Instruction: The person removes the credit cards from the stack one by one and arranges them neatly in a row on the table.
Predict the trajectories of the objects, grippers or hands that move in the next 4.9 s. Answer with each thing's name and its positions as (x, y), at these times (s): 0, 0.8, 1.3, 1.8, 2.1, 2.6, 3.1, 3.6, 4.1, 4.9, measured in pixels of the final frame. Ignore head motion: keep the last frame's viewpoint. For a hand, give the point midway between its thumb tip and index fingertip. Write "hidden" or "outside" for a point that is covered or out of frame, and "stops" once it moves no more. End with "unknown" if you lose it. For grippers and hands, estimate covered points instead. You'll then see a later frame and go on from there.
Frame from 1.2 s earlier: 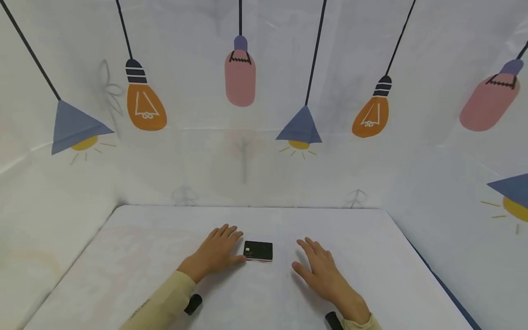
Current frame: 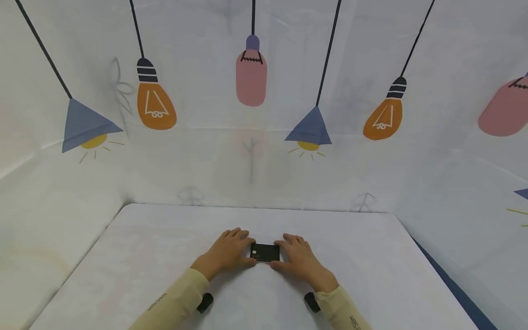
black credit card: (265, 252) (259, 249) (231, 262) (205, 276) (193, 276) (172, 280) (158, 278) (157, 278) (159, 278) (165, 274)
left hand: (255, 255) (247, 252) (219, 268) (193, 281) (182, 280) (159, 284) (144, 284) (143, 286) (145, 284) (202, 263)
right hand: (273, 257) (268, 253) (241, 267) (218, 281) (206, 282) (183, 288) (170, 288) (171, 288) (175, 288) (223, 265)

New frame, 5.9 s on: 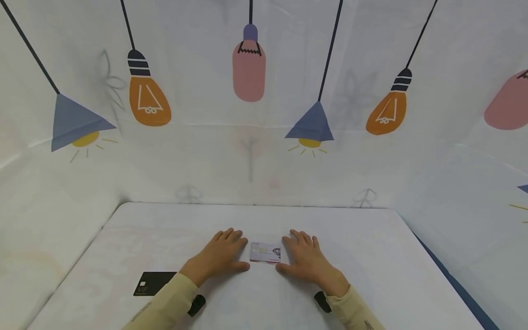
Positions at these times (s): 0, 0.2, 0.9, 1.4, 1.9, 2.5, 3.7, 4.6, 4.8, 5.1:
silver credit card: (266, 252) (266, 252) (268, 249) (267, 246) (258, 249) (238, 259) (203, 280) stops
left hand: (247, 257) (252, 255) (255, 253) (254, 247) (245, 251) (224, 260) (189, 282) (191, 286) stops
right hand: (280, 255) (278, 256) (277, 255) (277, 251) (268, 255) (249, 264) (213, 285) (213, 290) stops

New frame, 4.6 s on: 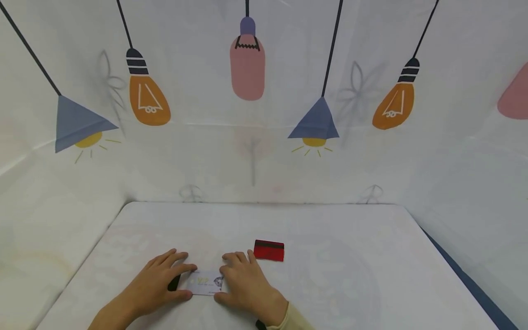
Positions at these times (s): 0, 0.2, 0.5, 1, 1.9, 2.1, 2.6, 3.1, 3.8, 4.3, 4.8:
silver credit card: (205, 282) (206, 283) (205, 282) (216, 283) stops
left hand: (194, 285) (193, 285) (192, 286) (194, 280) (234, 260) (240, 257) (254, 254) stops
right hand: (216, 289) (216, 289) (216, 289) (221, 281) (262, 257) (271, 255) (279, 256) (277, 256) stops

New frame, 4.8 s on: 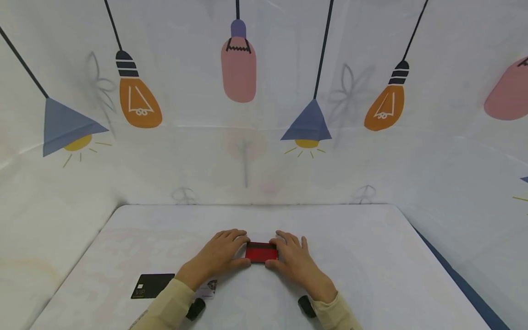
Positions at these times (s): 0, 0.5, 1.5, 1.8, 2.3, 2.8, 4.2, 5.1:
red credit card: (262, 252) (258, 253) (242, 275) (238, 282) (237, 285) stops
left hand: (249, 254) (245, 256) (228, 280) (225, 286) (223, 288) (223, 288) (243, 258) (250, 257)
right hand: (268, 257) (266, 258) (251, 282) (249, 287) (248, 290) unknown

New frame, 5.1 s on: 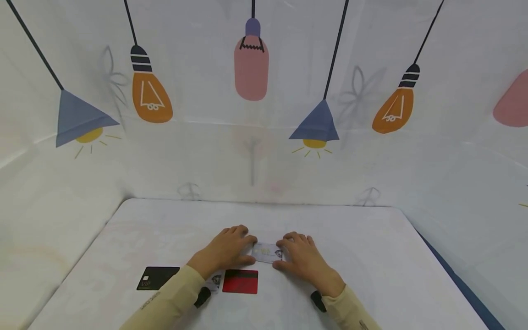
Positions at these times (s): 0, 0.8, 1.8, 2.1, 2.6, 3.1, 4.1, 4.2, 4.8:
silver credit card: (267, 252) (267, 252) (267, 252) (266, 253) (265, 254) (265, 255) (268, 262) (269, 262) (273, 264)
left hand: (255, 254) (256, 254) (256, 254) (256, 254) (255, 255) (255, 258) (257, 263) (258, 264) (263, 266)
right hand: (276, 259) (277, 259) (274, 258) (274, 258) (273, 260) (274, 262) (277, 268) (277, 269) (283, 270)

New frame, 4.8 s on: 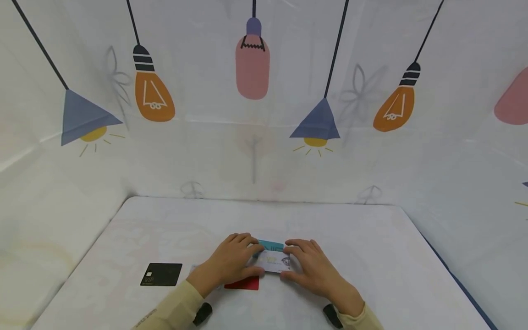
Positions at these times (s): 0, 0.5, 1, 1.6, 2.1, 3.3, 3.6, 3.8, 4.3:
silver credit card: (274, 261) (278, 263) (283, 264) (286, 271) (285, 274) (283, 278) stops
left hand: (264, 263) (268, 265) (273, 265) (276, 273) (277, 276) (276, 279) (269, 268) (263, 259) (258, 253)
right hand: (283, 267) (288, 268) (293, 268) (295, 277) (295, 280) (294, 284) (297, 280) (298, 278) (297, 271)

